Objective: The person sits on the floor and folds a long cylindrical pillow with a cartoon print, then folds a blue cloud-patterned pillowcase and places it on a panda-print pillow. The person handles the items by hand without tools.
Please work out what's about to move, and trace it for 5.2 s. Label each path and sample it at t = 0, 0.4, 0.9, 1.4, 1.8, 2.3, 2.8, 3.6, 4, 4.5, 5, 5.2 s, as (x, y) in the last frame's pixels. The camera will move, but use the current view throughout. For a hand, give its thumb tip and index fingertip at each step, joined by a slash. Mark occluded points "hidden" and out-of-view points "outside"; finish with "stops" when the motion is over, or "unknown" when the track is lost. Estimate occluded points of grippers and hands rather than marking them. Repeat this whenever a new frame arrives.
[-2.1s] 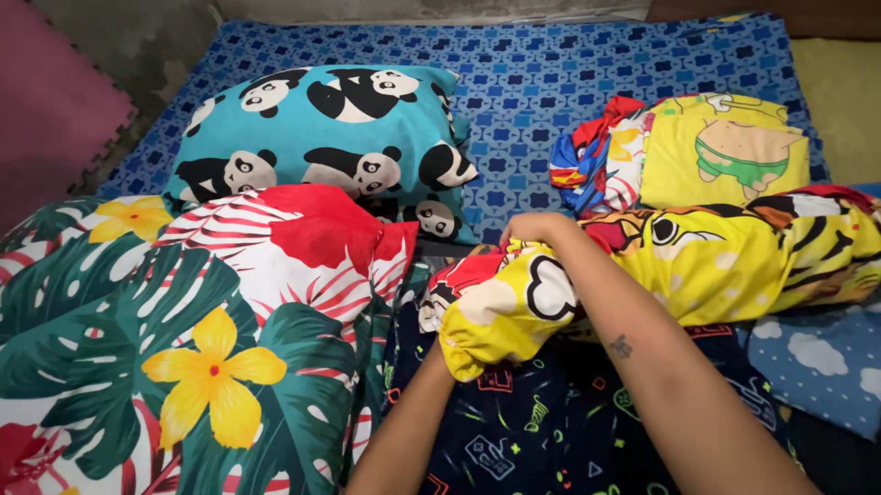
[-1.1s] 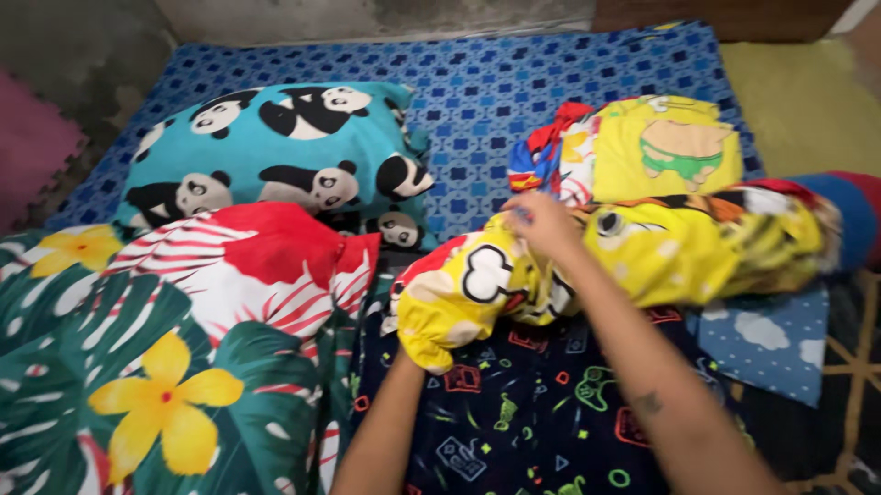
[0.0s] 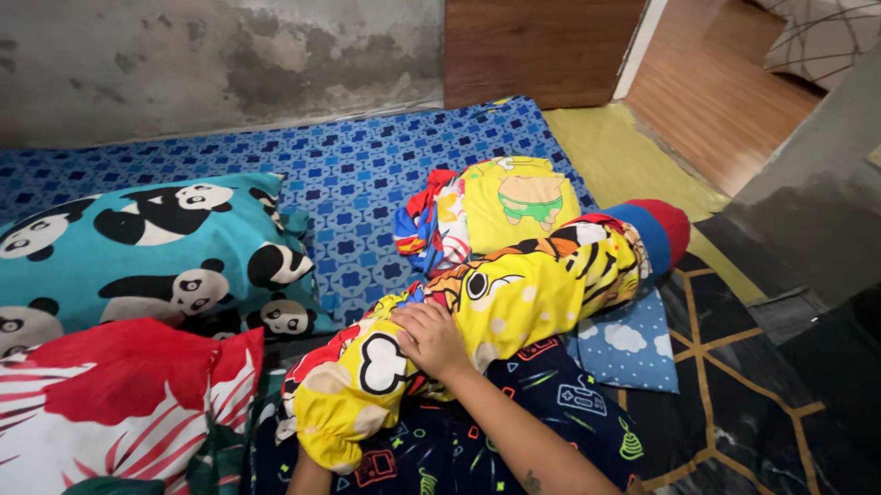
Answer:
yellow and red cartoon-print bolster cover: (482, 309) (479, 313) (491, 313) (494, 317) (497, 315) (500, 303) (494, 305) (485, 302) stops
red and blue striped bolster pillow: (652, 234) (652, 234) (664, 239) (656, 241) (644, 243) (631, 239) (637, 245) (631, 240) stops
left hand: (373, 390)/(363, 376) (369, 390)/(360, 377) (364, 397)/(354, 383) (359, 391)/(352, 376) (367, 397)/(356, 369) (332, 396)/(333, 386) (334, 391)/(322, 373) (337, 387)/(326, 369) (345, 383)/(332, 370) (342, 387)/(334, 371) stops
right hand: (397, 334)/(395, 318) (396, 335)/(393, 320) (398, 337)/(396, 321) (393, 335)/(392, 324) (351, 341)/(358, 330) (419, 283)/(427, 282) (392, 324)/(395, 312) (383, 376)/(396, 374) (411, 351)/(426, 355) (347, 346)/(353, 332) (358, 353)/(363, 344) (379, 330)/(385, 323)

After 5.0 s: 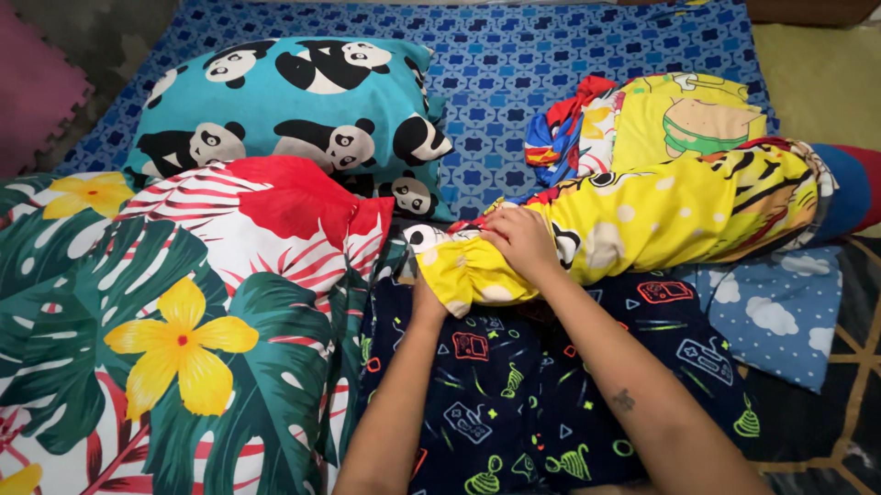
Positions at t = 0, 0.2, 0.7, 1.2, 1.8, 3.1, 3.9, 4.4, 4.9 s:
yellow and red cartoon-print bolster cover: (619, 223) (627, 221) (653, 220) (663, 223) (664, 229) (647, 217) (641, 212) (640, 210) (645, 205)
red and blue striped bolster pillow: (847, 188) (854, 189) (870, 195) outside outside (863, 208) (859, 197) (847, 195) (850, 191)
left hand: (464, 266)/(458, 247) (464, 266)/(460, 247) (465, 265)/(468, 241) (497, 247)/(492, 222) (502, 243)/(493, 223) (502, 219)/(493, 200) (482, 239)/(469, 232) (494, 259)/(477, 234) (479, 244)/(466, 220)
right hand: (484, 235)/(490, 229) (508, 221)/(513, 216) (536, 209)/(543, 200) (542, 221)/(530, 208) (535, 260)/(520, 234) (490, 290)/(490, 273) (493, 319)/(491, 309) (540, 224)/(535, 207) (569, 205)/(576, 199)

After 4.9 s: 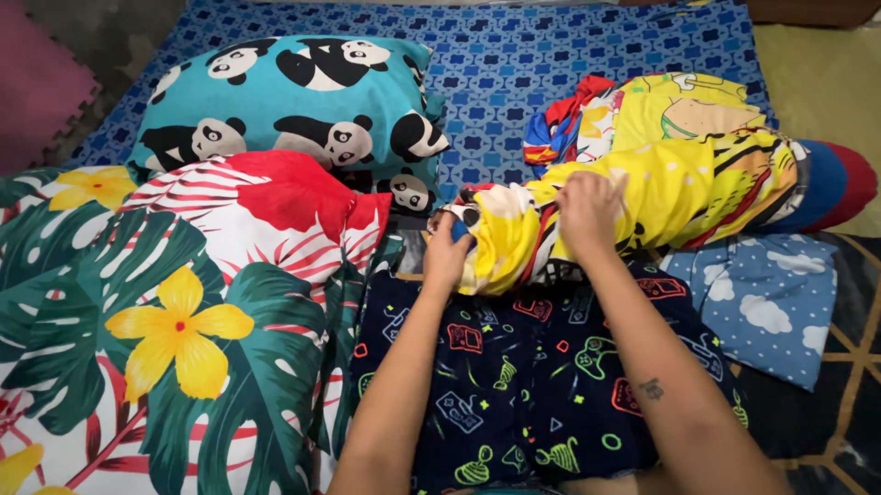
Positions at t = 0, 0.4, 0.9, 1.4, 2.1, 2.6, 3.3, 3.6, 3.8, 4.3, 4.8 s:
yellow and red cartoon-print bolster cover: (633, 197) (615, 189) (579, 170) (583, 167) (580, 172) (579, 171) (573, 170) (580, 168) (594, 178) (602, 188) (606, 189)
red and blue striped bolster pillow: (833, 183) (820, 171) (769, 88) (775, 98) (784, 102) (779, 101) (776, 100) (784, 84) (801, 104) (799, 129) (809, 133)
left hand: (470, 235)/(457, 212) (454, 224)/(446, 211) (465, 243)/(479, 237) (454, 244)/(466, 236) (445, 240)/(453, 232) (447, 240)/(453, 232) (447, 237)/(453, 228) (448, 242)/(455, 233) stops
right hand: (559, 197)/(566, 191) (554, 205)/(561, 201) (513, 250)/(530, 235) (521, 243)/(525, 240) (586, 218)/(587, 228) (535, 259)/(546, 266) (544, 254)/(555, 261) (591, 237)/(592, 240) (598, 231)/(603, 224) (536, 237)/(548, 235) (598, 218)/(608, 220)

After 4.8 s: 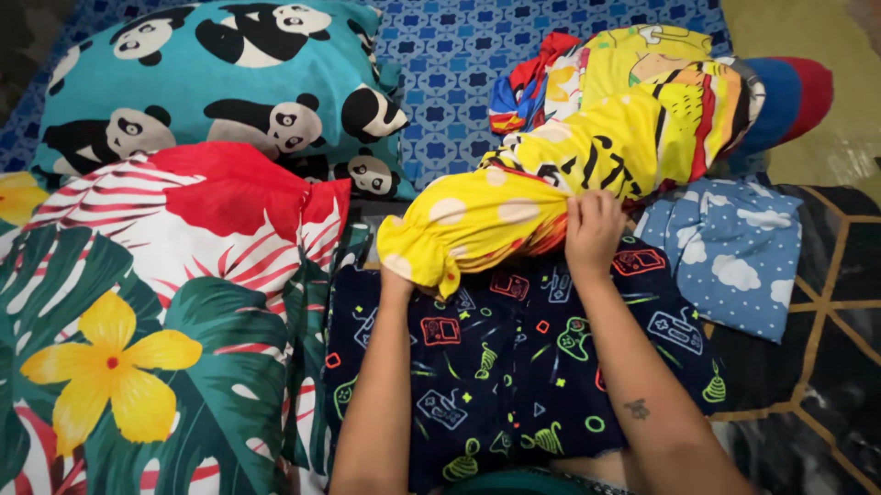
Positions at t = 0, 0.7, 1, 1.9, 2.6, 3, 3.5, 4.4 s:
yellow and red cartoon-print bolster cover: (578, 168) (584, 195) (588, 194) (561, 198) (561, 214) (571, 215) (543, 192) (544, 186)
red and blue striped bolster pillow: (787, 100) (825, 133) (829, 134) (832, 150) (820, 151) (820, 150) (777, 147) (770, 135)
left hand: (416, 236)/(419, 224) (397, 221)/(416, 211) (412, 227)/(438, 221) (392, 214)/(401, 203) (403, 232)/(419, 235) (423, 238)/(424, 241) (384, 219)/(379, 206) (428, 264)/(415, 223)
right hand: (571, 200)/(581, 202) (586, 200)/(609, 193) (580, 190)/(595, 185) (709, 168)/(717, 172) (655, 171)/(740, 156) (697, 177)/(711, 165) (669, 200)/(678, 185) (512, 236)/(531, 210)

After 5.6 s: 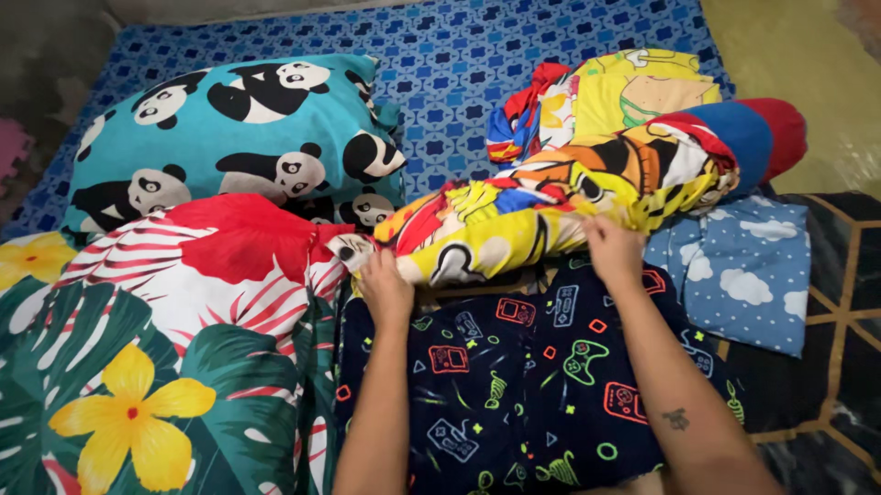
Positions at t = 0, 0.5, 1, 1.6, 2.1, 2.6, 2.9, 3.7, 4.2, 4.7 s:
yellow and red cartoon-print bolster cover: (544, 206) (546, 220) (541, 243) (542, 245) (540, 242) (540, 243) (541, 246) (544, 236) (523, 207) (510, 245)
red and blue striped bolster pillow: (760, 139) (755, 148) (757, 152) (774, 159) (765, 154) (768, 153) (765, 153) (763, 159) (752, 125) (725, 121)
left hand: (402, 273)/(394, 263) (412, 219)/(399, 218) (413, 252)/(413, 259) (406, 253)/(407, 269) (405, 254)/(407, 266) (410, 254)/(410, 268) (412, 255)/(408, 262) (491, 317)/(503, 271) (456, 209)/(462, 192) (450, 246)/(441, 211)
right hand: (587, 225)/(596, 234) (566, 257)/(574, 265) (536, 204)/(543, 195) (714, 158)/(701, 160) (643, 175)/(670, 159) (600, 185)/(610, 185) (601, 186)/(614, 186) (679, 223)/(672, 230) (659, 225)/(677, 218) (618, 223)/(658, 209)

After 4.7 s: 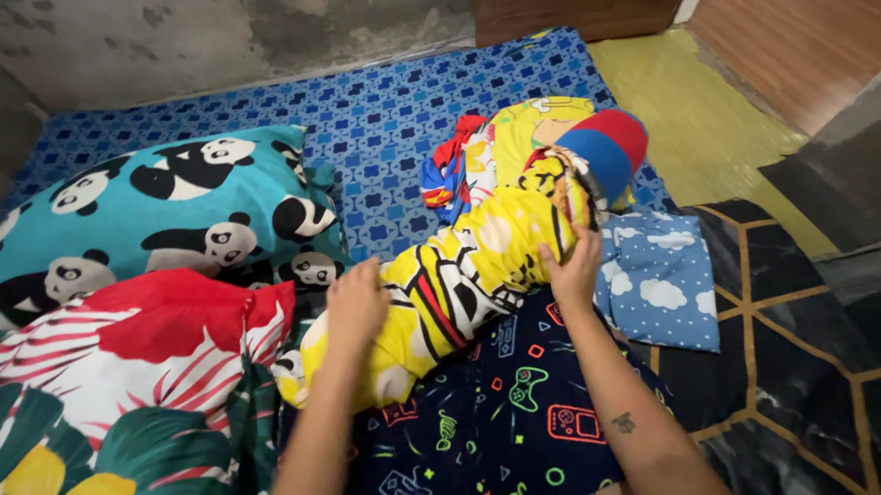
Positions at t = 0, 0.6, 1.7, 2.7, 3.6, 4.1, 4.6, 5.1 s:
yellow and red cartoon-print bolster cover: (447, 282) (453, 282) (480, 272) (481, 272) (485, 248) (478, 283) (478, 277) (470, 282)
red and blue striped bolster pillow: (607, 147) (611, 149) (615, 147) (612, 146) (695, 167) (685, 223) (697, 223) (706, 223)
left hand: (391, 292)/(377, 260) (425, 353)/(388, 297) (345, 356)/(332, 339) (334, 352)/(335, 328) (315, 334)/(332, 322) (309, 331)/(333, 327) (333, 342)/(327, 312) (326, 335)/(313, 323)
right hand: (541, 246)/(573, 228) (625, 193)/(624, 194) (538, 240)/(547, 240) (584, 226)/(602, 231) (621, 159)/(625, 148) (573, 201)/(597, 195) (543, 242)/(559, 236) (646, 210)/(644, 218)

